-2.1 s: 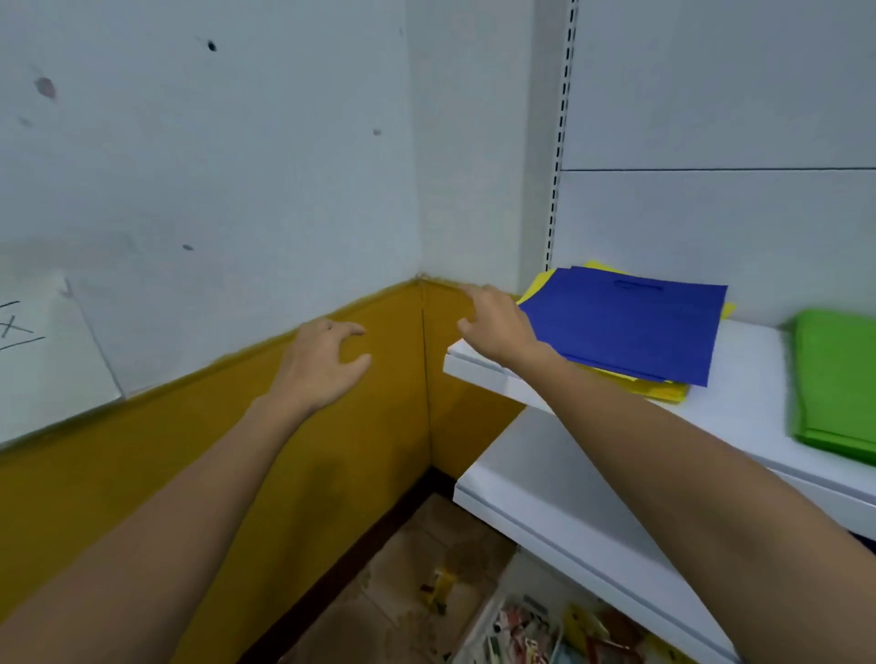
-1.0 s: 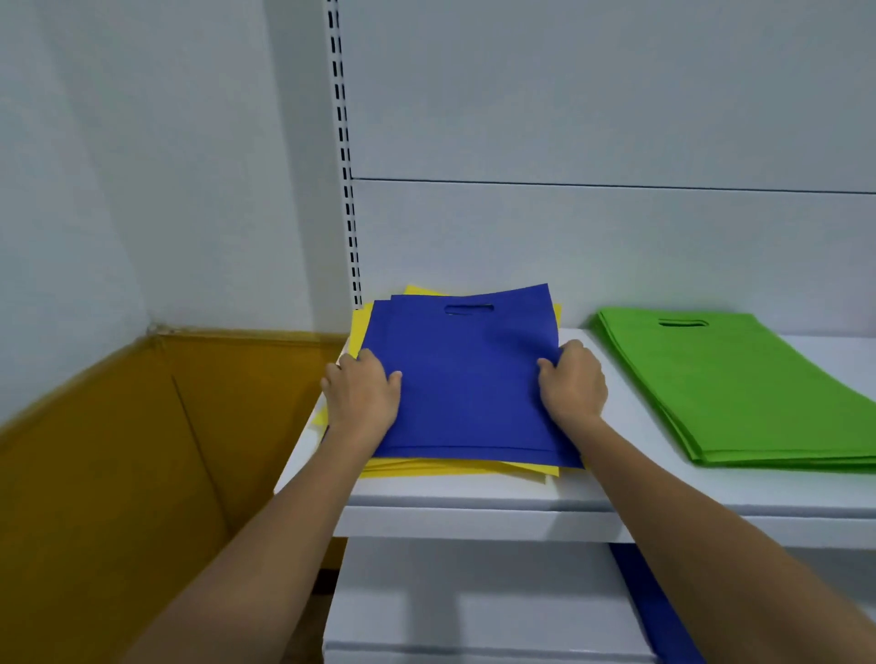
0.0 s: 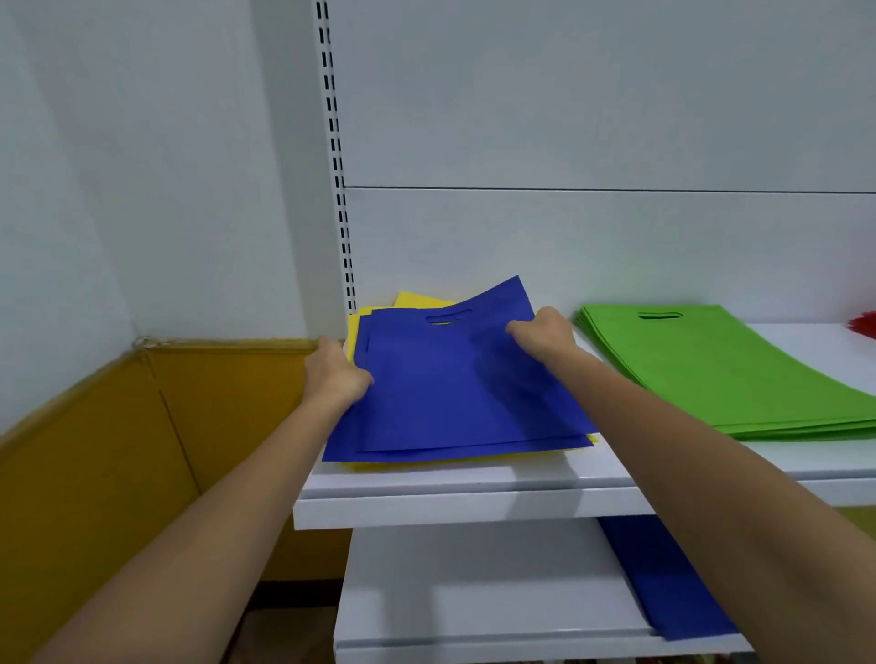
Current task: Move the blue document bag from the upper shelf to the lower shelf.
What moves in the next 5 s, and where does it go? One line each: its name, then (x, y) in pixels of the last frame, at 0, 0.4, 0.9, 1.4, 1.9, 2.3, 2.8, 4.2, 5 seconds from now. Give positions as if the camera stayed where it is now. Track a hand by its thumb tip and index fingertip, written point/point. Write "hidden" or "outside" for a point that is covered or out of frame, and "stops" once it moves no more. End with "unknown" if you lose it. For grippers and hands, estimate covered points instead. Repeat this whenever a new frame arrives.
blue document bag: (452, 381) (440, 391) (436, 403) (467, 395) outside outside outside (679, 537) (659, 583)
left hand: (366, 373)/(336, 351) (354, 375)/(324, 361) (341, 388)/(324, 378) (365, 359)/(375, 344) (741, 430)/(751, 378) outside outside (650, 554)/(608, 530) outside/(525, 639)
right hand: (522, 333)/(532, 334) (516, 350)/(531, 342) (534, 357)/(523, 355) (572, 348)/(557, 322) outside unknown

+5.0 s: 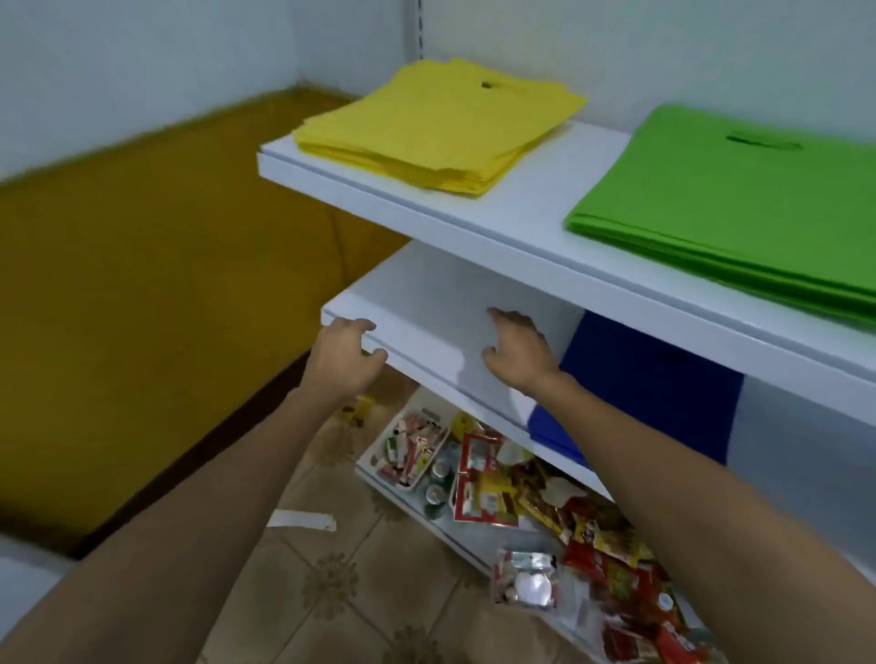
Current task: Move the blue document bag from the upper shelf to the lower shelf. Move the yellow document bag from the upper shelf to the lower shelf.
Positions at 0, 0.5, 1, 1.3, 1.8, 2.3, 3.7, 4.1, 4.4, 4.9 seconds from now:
yellow document bag: (441, 116) (441, 116) (441, 116) (441, 116) (433, 129) (430, 121) (386, 138) (404, 116) (520, 147) hidden
left hand: (380, 344)/(370, 320) (7, 282)/outside (115, 152)/(108, 120) (247, 106)/(245, 85) (372, 84)/(366, 94) (381, 96)/(370, 113) (322, 95)/(329, 96) (349, 89)/(346, 69) (444, 79)/(465, 52) outside
right hand: (488, 344)/(492, 304) (174, 245)/(171, 188) (221, 114)/(239, 65) (397, 70)/(424, 41) (496, 124)/(526, 139) (494, 119)/(512, 120) (476, 93)/(494, 91) (506, 68)/(530, 47) (684, 122)/(726, 89) unknown

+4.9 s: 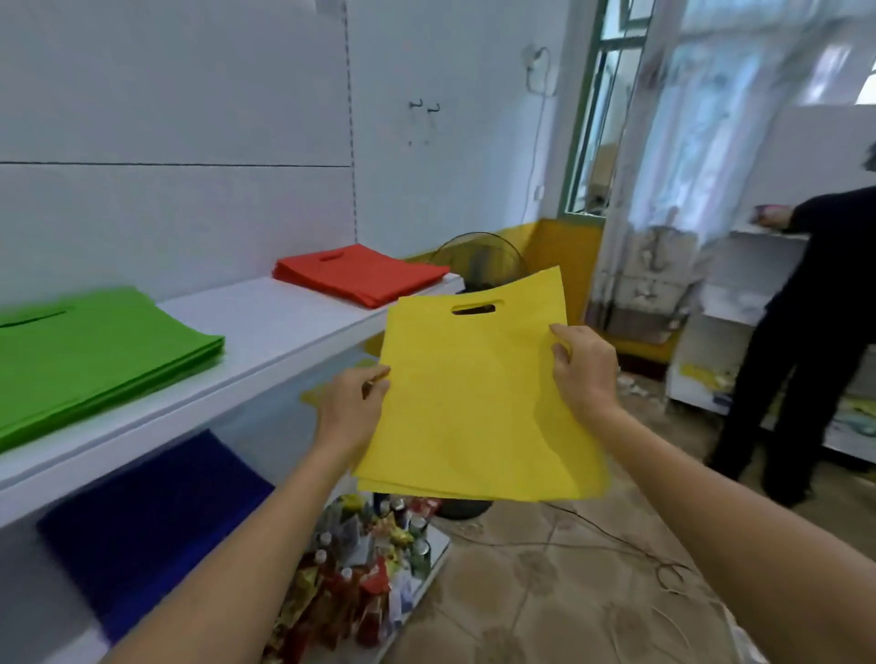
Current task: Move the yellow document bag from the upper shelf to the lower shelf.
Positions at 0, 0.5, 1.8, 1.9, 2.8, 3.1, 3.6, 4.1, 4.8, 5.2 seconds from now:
yellow document bag: (479, 397) (592, 389) (466, 373) (447, 381) (389, 389) (390, 386) (405, 372) hidden hidden hidden
left hand: (384, 378)/(385, 363) (512, 368)/(517, 357) (426, 398)/(421, 397) (406, 406)/(401, 403) (371, 415)/(342, 415) (372, 411)/(347, 412) (363, 433)/(329, 438) (472, 647)/outside unknown
right hand: (559, 341)/(555, 321) (676, 354)/(671, 342) (486, 352)/(478, 350) (464, 359)/(455, 355) (402, 378)/(393, 371) (404, 375)/(393, 368) (366, 376)/(349, 369) (334, 515)/(260, 506) unknown

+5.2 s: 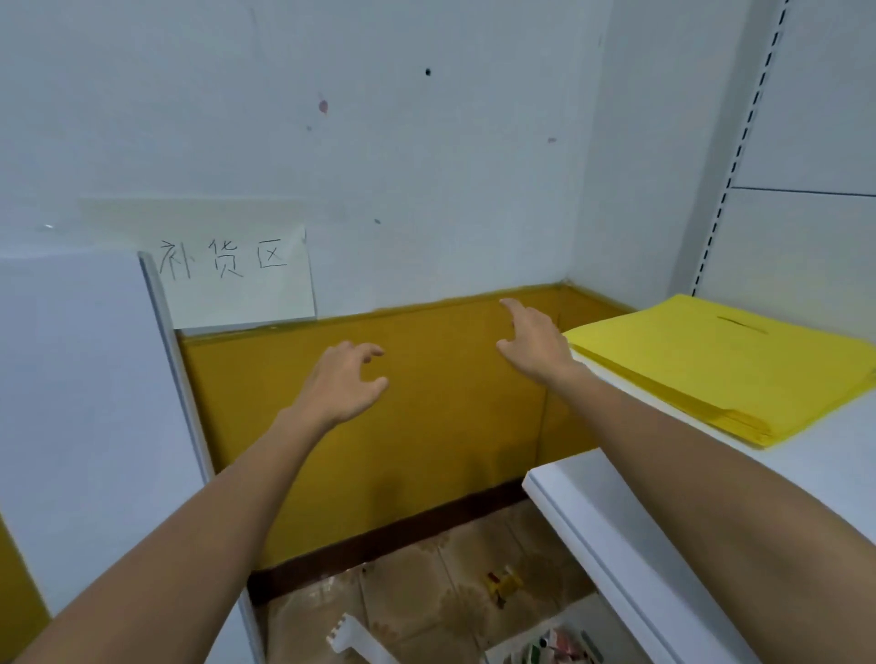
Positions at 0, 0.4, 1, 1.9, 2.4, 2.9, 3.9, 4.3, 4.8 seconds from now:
yellow document bag: (719, 359) (719, 359) (719, 359) (709, 361) (710, 354) (708, 351) (686, 370) (677, 365) (846, 436)
left hand: (384, 375)/(385, 349) (485, 314)/(488, 297) (634, 320)/(622, 313) (657, 327)/(644, 327) (649, 314)/(652, 318) (650, 313)/(658, 315) (618, 310)/(624, 300) (611, 305)/(620, 309) (734, 339)/(763, 328)
right hand: (505, 337)/(506, 293) (600, 297)/(603, 263) (796, 363)/(831, 375) (798, 380)/(807, 391) (817, 383)/(814, 385) (810, 378)/(821, 395) (797, 370)/(809, 366) (781, 373)/(783, 364) outside

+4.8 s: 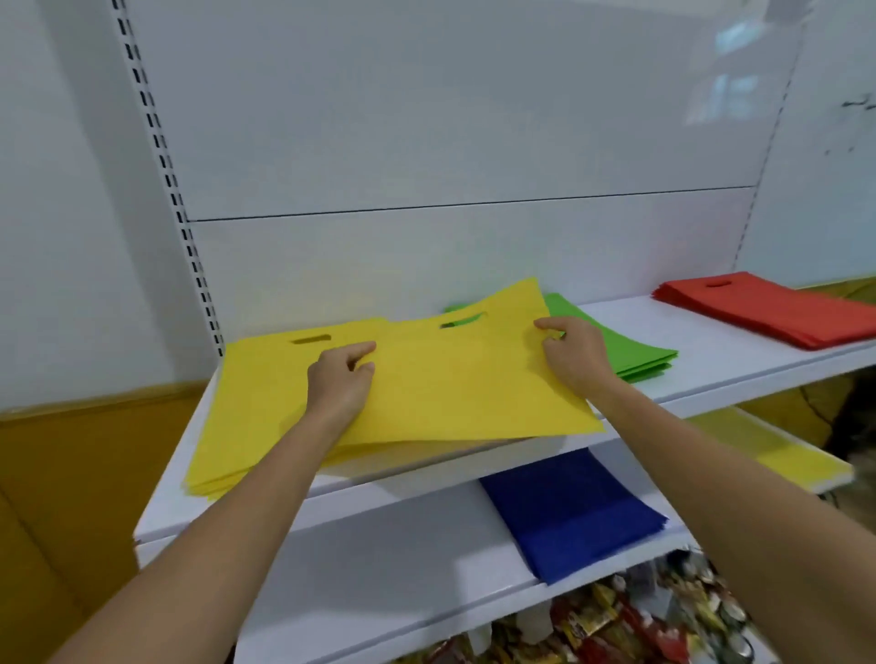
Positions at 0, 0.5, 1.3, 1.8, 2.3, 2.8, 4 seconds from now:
yellow document bag: (465, 379) outside outside outside (813, 485) (726, 457) (700, 436)
left hand: (367, 361)/(370, 339) (793, 395)/(786, 369) outside outside (806, 477)/(778, 469) (748, 457)/(704, 455) (798, 542)/(751, 536)
right hand: (555, 339)/(536, 316) outside outside outside outside/(852, 427) (774, 421)/(753, 407) (771, 454)/(725, 435)

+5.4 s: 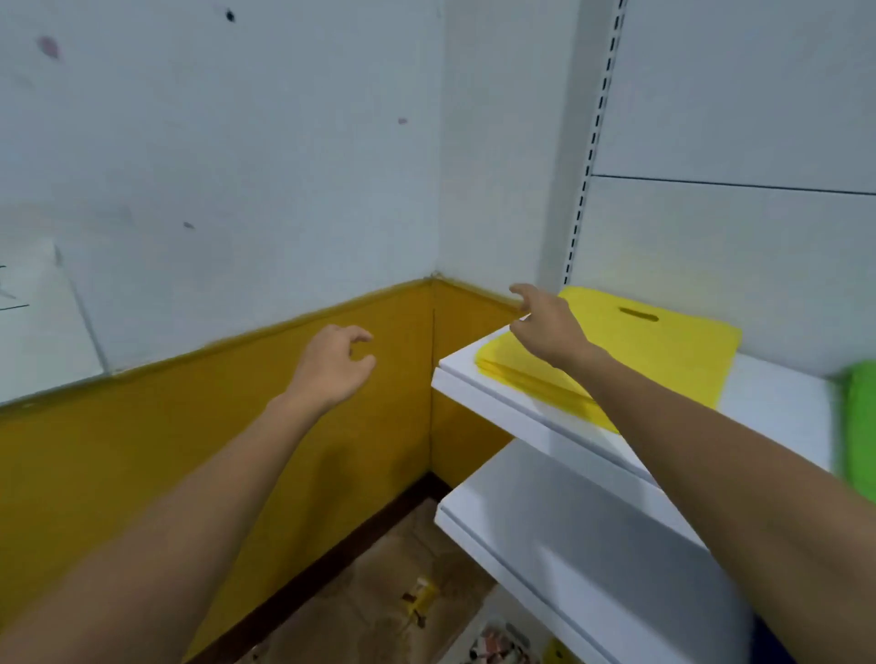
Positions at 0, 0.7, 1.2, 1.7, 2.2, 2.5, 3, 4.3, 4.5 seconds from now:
yellow document bag: (623, 356) (623, 356) (604, 349) (605, 349) (597, 341) (604, 354) (601, 366) outside hidden
left hand: (370, 354)/(372, 336) (549, 324)/(535, 312) (535, 316)/(531, 312) (529, 320)/(535, 318) (529, 314)/(525, 310) (529, 311)/(533, 308) (529, 320)/(540, 316) (784, 409)/(816, 395) outside
right hand: (522, 320)/(513, 286) (695, 365)/(732, 382) (704, 361)/(723, 363) (712, 366)/(715, 361) (705, 360)/(709, 328) (695, 341)/(725, 330) (714, 378)/(716, 362) outside unknown

